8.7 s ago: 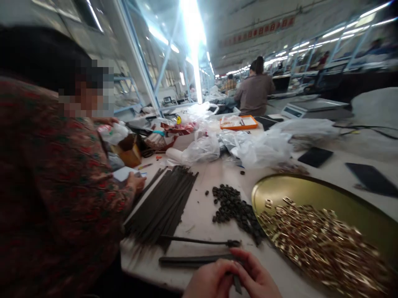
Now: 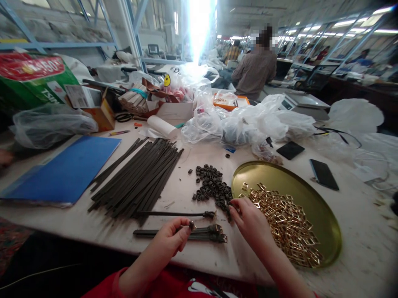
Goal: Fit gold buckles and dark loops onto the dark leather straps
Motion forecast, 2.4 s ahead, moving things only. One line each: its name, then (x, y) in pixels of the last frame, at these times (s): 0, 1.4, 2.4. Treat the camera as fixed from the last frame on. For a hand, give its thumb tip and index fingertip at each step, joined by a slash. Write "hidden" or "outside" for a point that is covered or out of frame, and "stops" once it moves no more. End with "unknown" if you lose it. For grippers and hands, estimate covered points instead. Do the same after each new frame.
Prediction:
dark leather strap: (182, 234) (198, 232) (192, 245)
gold buckle: (192, 225) (198, 227) (198, 237)
small dark loop: (231, 207) (207, 227) (196, 241)
left hand: (193, 225)/(192, 230) (194, 235)/(199, 225) (195, 245)/(196, 226)
right hand: (229, 208)/(229, 208) (201, 231)/(198, 227) (200, 242)/(197, 234)

